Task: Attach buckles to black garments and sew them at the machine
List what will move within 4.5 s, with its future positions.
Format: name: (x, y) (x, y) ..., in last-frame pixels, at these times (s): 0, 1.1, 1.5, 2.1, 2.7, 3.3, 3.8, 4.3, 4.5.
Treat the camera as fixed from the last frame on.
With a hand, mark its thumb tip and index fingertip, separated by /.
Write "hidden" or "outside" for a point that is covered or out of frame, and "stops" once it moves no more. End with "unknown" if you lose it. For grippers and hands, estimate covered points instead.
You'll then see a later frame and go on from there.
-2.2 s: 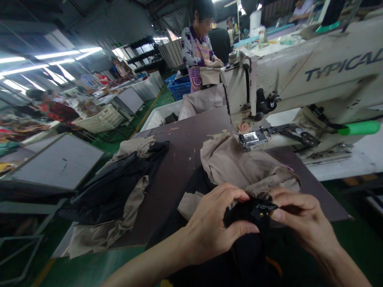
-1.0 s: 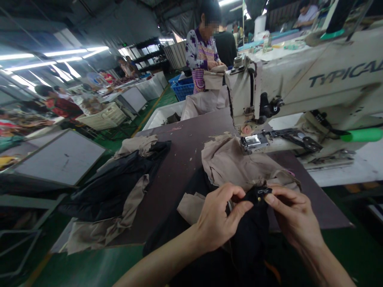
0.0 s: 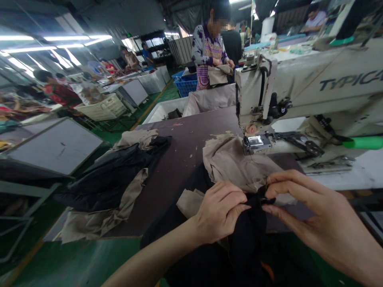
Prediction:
left hand: (246, 205)/(246, 203) (254, 218)/(254, 217) (259, 213)/(250, 197) (258, 210)/(257, 209) (265, 218)/(256, 219) (261, 208)/(256, 212) (267, 214)/(250, 209) (258, 205)/(251, 212) (253, 200)/(246, 206)
right hand: (269, 204)/(270, 197) (263, 216)/(267, 224) (265, 206)/(256, 205) (268, 210)/(266, 209) (269, 214)/(283, 233) (273, 216)/(266, 211) (273, 212)/(264, 213) (276, 212)/(277, 199) (269, 210)/(263, 194)

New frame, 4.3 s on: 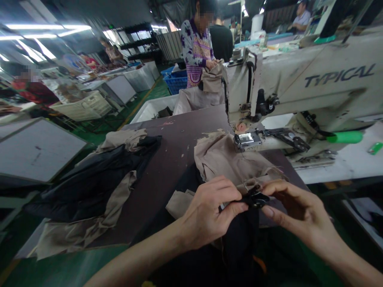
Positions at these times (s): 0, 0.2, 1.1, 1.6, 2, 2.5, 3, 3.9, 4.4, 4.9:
left hand: (248, 205)/(241, 212) (243, 200)/(236, 207) (241, 206)/(233, 213) (244, 208)/(240, 212) (242, 209)/(236, 213) (239, 207)/(240, 209) (241, 209)/(243, 210) (239, 206)/(239, 210) (250, 226)/(242, 214) (247, 212)/(247, 203)
right hand: (265, 210)/(267, 198) (259, 208)/(253, 193) (258, 207)/(255, 204) (257, 213)/(260, 208) (261, 217)/(261, 213) (261, 213)/(259, 202) (259, 214)/(264, 212) (252, 217)/(265, 201) (252, 223)/(259, 214) (250, 216)/(273, 209)

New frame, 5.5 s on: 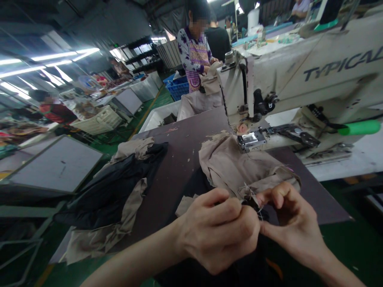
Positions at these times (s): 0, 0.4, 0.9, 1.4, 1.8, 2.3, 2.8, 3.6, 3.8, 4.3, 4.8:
left hand: (248, 231)/(255, 225) (247, 225)/(252, 218) (254, 212)/(253, 208) (245, 213)/(247, 209) (239, 228)/(250, 217) (245, 232)/(249, 222) (248, 214)/(258, 209) (248, 209)/(254, 207) (246, 209)/(256, 209) (250, 219)/(259, 213) (254, 217)/(258, 214)
right hand: (254, 219)/(280, 209) (251, 219)/(276, 207) (250, 218)/(274, 205) (250, 217)/(263, 205) (260, 221)/(263, 205) (266, 222)/(264, 215) (268, 222)/(268, 218) (264, 215)/(272, 207) (263, 215)/(272, 204) (277, 217)/(275, 201) (282, 208)/(282, 202)

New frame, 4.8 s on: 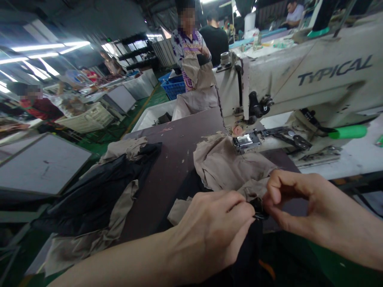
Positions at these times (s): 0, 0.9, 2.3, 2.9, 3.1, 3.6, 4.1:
black garment with beige lining and buckle: (244, 226) (242, 223) (241, 226) (240, 226) (241, 226) (241, 224) (235, 224)
left hand: (248, 223)/(253, 219) (248, 214)/(250, 214) (247, 224)/(245, 217) (254, 228)/(242, 214) (251, 223)/(238, 216) (245, 222)/(231, 210) (229, 206)/(225, 221)
right hand: (276, 212)/(276, 207) (260, 218)/(266, 214) (271, 222)/(305, 233) (269, 215)/(294, 220) (268, 212)/(292, 216) (265, 202)/(286, 208) (256, 199)/(278, 205)

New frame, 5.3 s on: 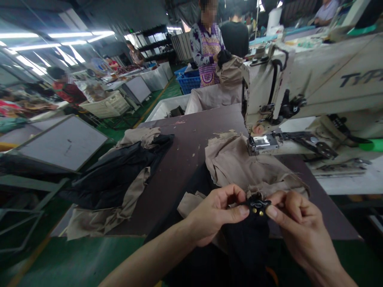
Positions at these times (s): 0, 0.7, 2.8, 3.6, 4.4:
black garment with beige lining and buckle: (247, 226) (247, 224) (252, 227) (250, 226) (251, 214)
left hand: (255, 213)/(244, 206) (251, 209)/(244, 204) (244, 225)/(252, 221) (240, 215)/(254, 216) (250, 189)/(255, 185)
right hand: (271, 211)/(297, 225) (268, 207)/(292, 219) (276, 227)/(264, 225) (279, 224)/(267, 224) (262, 190)/(263, 198)

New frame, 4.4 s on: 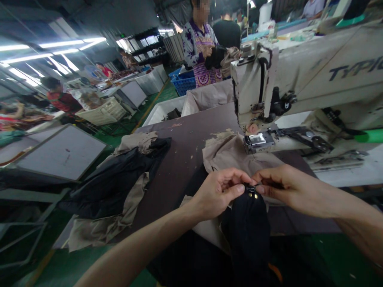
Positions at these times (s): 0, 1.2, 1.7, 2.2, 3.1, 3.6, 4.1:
black garment with beige lining and buckle: (248, 215) (246, 222) (249, 229) (249, 229) (249, 229) (247, 226) (247, 226)
left hand: (246, 190)/(251, 185) (245, 207)/(241, 206) (240, 226)/(248, 227) (243, 212)/(242, 213) (245, 216)/(256, 209) (246, 234)/(251, 227) (246, 233)/(250, 226)
right hand: (259, 189)/(260, 197) (262, 204)/(261, 202) (266, 232)/(274, 220) (265, 222)/(268, 217) (261, 224)/(273, 226) (263, 223)/(261, 217) (263, 220)/(256, 211)

